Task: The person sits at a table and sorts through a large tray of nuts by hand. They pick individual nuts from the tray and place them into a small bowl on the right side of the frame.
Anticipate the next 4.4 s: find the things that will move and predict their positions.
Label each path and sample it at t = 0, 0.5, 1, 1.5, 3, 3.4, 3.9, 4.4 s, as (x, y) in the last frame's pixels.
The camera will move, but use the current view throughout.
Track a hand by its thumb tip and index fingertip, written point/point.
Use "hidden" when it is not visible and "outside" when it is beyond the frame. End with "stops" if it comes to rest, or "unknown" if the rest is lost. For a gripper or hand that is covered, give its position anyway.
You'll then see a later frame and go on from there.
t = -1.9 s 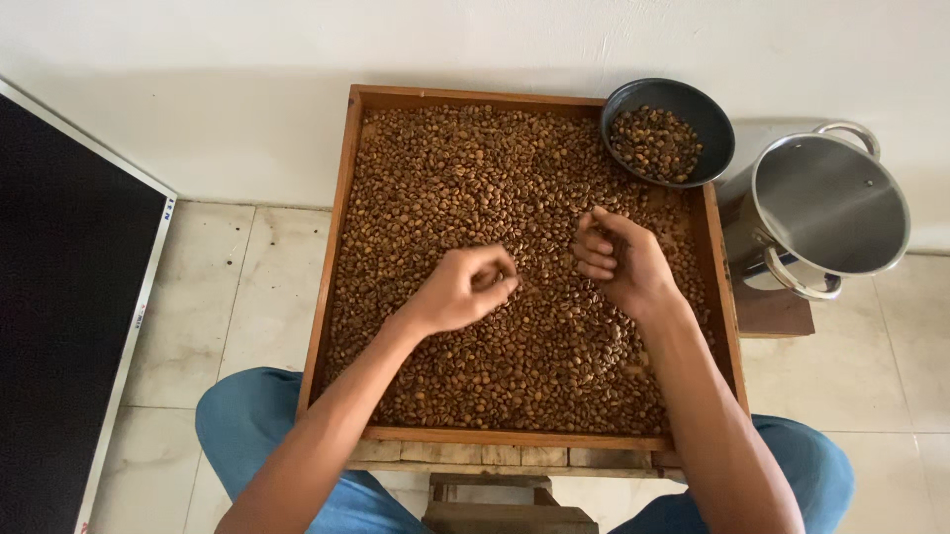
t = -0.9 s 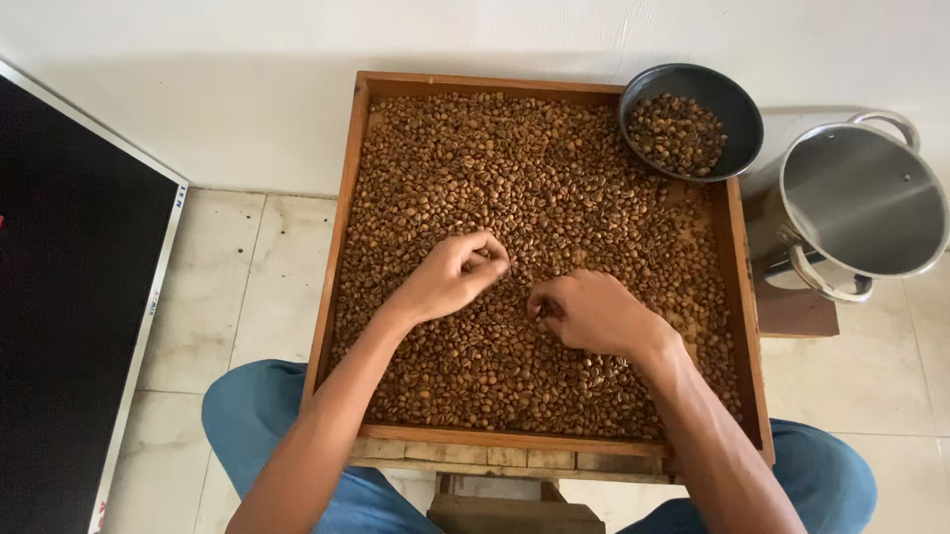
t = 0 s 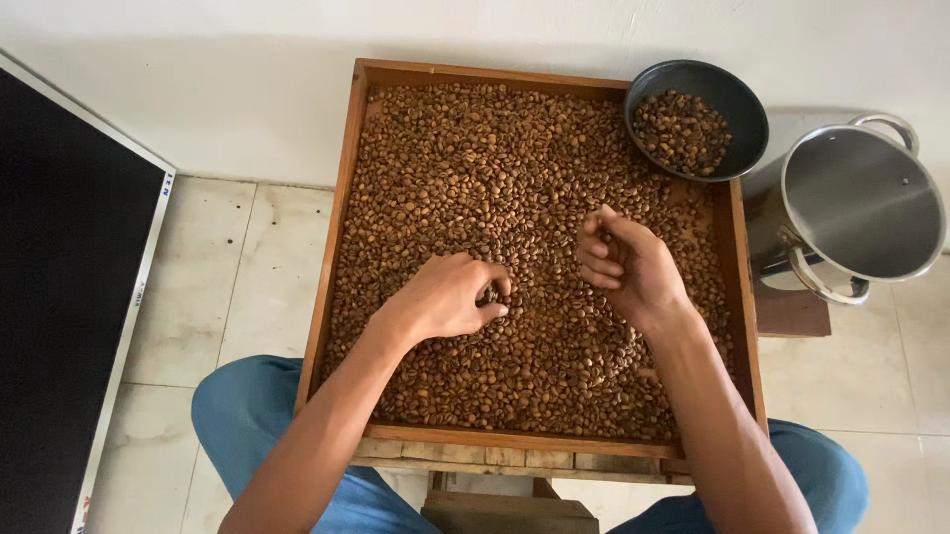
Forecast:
left hand: (499, 311)/(504, 301) (490, 224)/(494, 243) (486, 224)/(478, 263) (501, 243)/(497, 268) (483, 235)/(488, 218) (496, 229)/(462, 176) (495, 249)/(482, 200) (493, 250)/(481, 204)
right hand: (603, 210)/(586, 224) (590, 222)/(569, 227) (532, 293)/(525, 275) (534, 289)/(532, 281) (672, 119)/(684, 98) (526, 245)/(573, 209) (577, 249)/(561, 226) (607, 224)/(584, 210)

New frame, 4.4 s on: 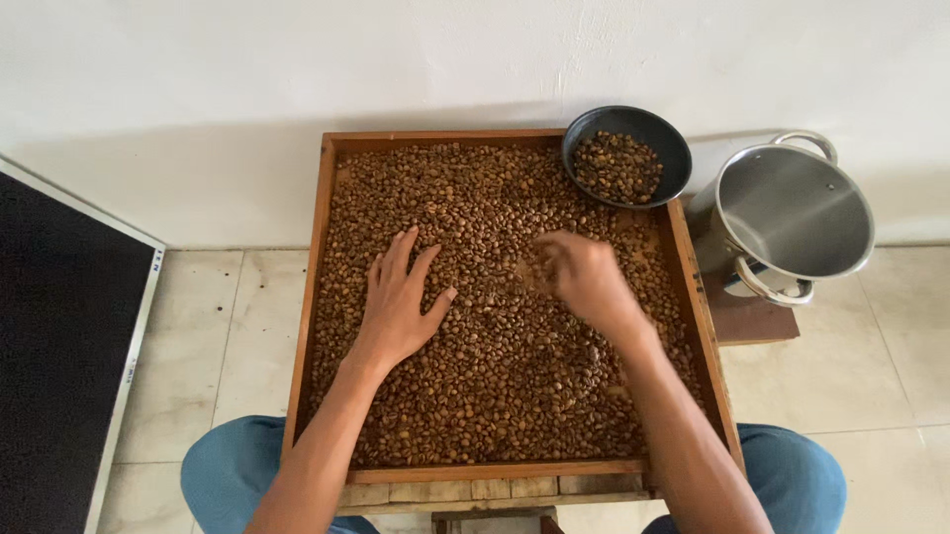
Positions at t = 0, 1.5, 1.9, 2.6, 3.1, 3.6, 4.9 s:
left hand: (453, 291)/(440, 250) (452, 298)/(438, 255) (451, 299)/(441, 259) (445, 290)/(448, 283) (448, 294)/(450, 282) (450, 294)/(452, 283) (495, 335)/(490, 315)
right hand: (553, 256)/(531, 246) (565, 235)/(558, 240) (544, 258)/(544, 250) (509, 289)/(498, 278) (518, 296)/(510, 282) (510, 264)/(508, 258) (521, 299)/(512, 290)

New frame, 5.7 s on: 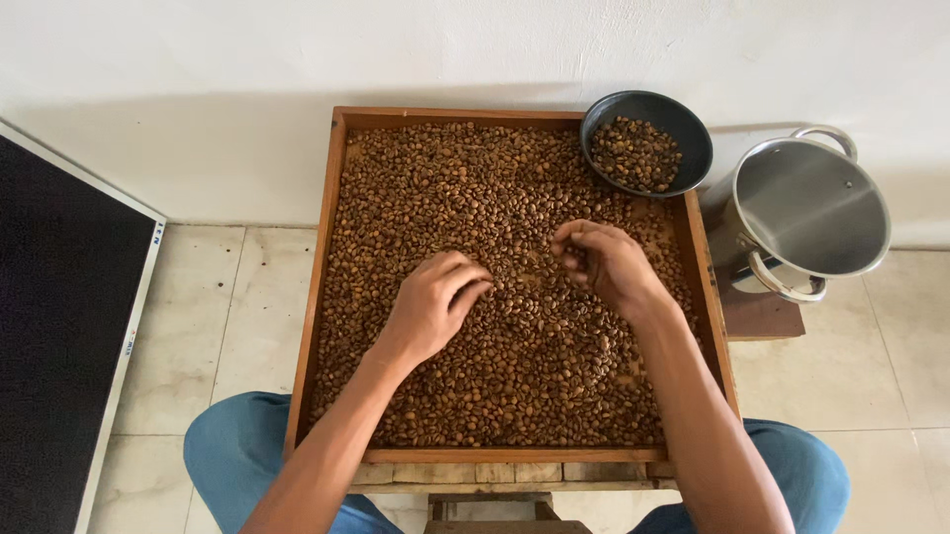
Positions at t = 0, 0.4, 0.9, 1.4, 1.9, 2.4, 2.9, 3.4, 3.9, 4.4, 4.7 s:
left hand: (484, 285)/(486, 284) (471, 270)/(484, 256) (405, 246)/(415, 244) (469, 269)/(464, 293) (466, 296)/(474, 284) (443, 277)/(440, 286) (452, 318)/(464, 300) (463, 301)/(471, 302) (389, 242)/(392, 265) (467, 302)/(469, 304) (459, 286)/(462, 296)
right hand: (574, 233)/(557, 235) (531, 276)/(529, 268) (538, 263)/(531, 262) (523, 252)/(516, 261) (508, 305)/(499, 294) (567, 227)/(552, 234) (553, 227)/(540, 251) (554, 225)/(542, 249) (505, 294)/(504, 295) (501, 313)/(497, 305) (575, 234)/(554, 241)

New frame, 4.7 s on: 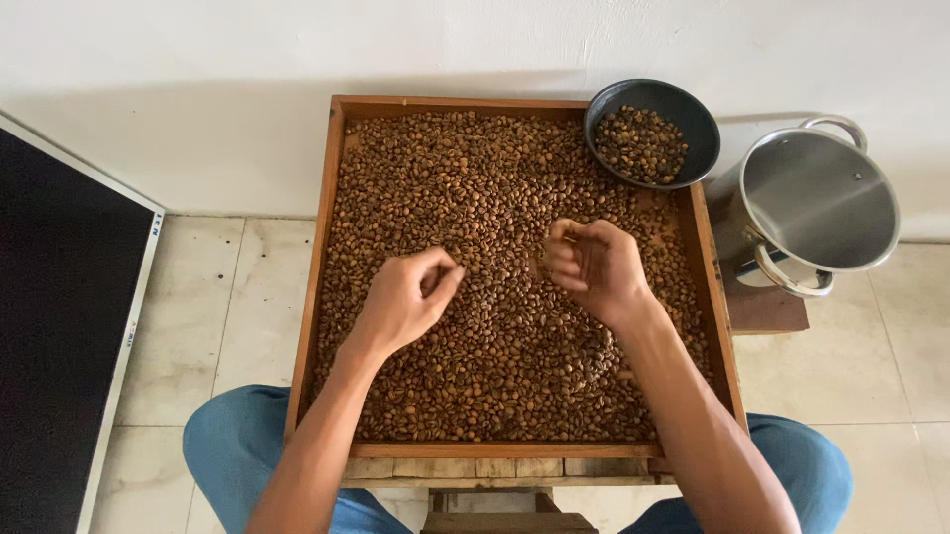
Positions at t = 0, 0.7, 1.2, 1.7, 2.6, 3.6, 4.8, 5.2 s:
small handful of brown nuts: (585, 261) (584, 250) (661, 110) hidden hidden hidden hidden hidden
left hand: (461, 278)/(464, 289) (573, 169)/(611, 167) (539, 358)/(535, 279) (552, 312)/(552, 261) (495, 281)/(487, 240) (488, 278)/(482, 249) (512, 313)/(511, 299) (496, 298)/(510, 269)
right hand: (579, 226)/(558, 233) (607, 204)/(558, 204) (671, 59)/(648, 68) (599, 235)/(596, 221) (595, 252)/(595, 242) (582, 281)/(572, 281) (545, 308)/(541, 305) (556, 305)/(554, 296)

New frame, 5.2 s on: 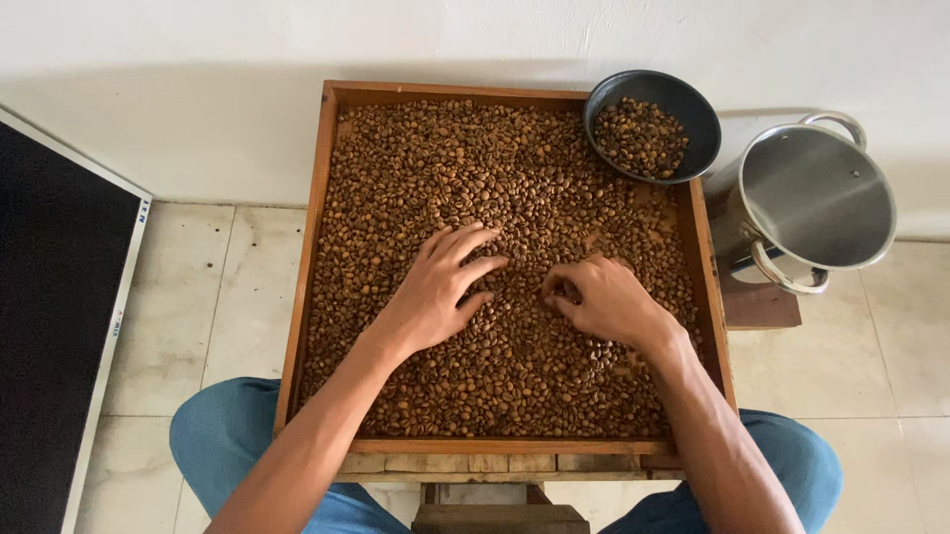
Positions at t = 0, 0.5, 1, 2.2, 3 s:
left hand: (490, 293)/(504, 264) (485, 291)/(500, 261) (483, 285)/(495, 260) (468, 264)/(459, 259) (485, 301)/(480, 240)
right hand: (551, 301)/(549, 291) (551, 300)/(539, 285) (541, 305)/(538, 297) (562, 270)/(571, 267) (531, 277)/(533, 278)

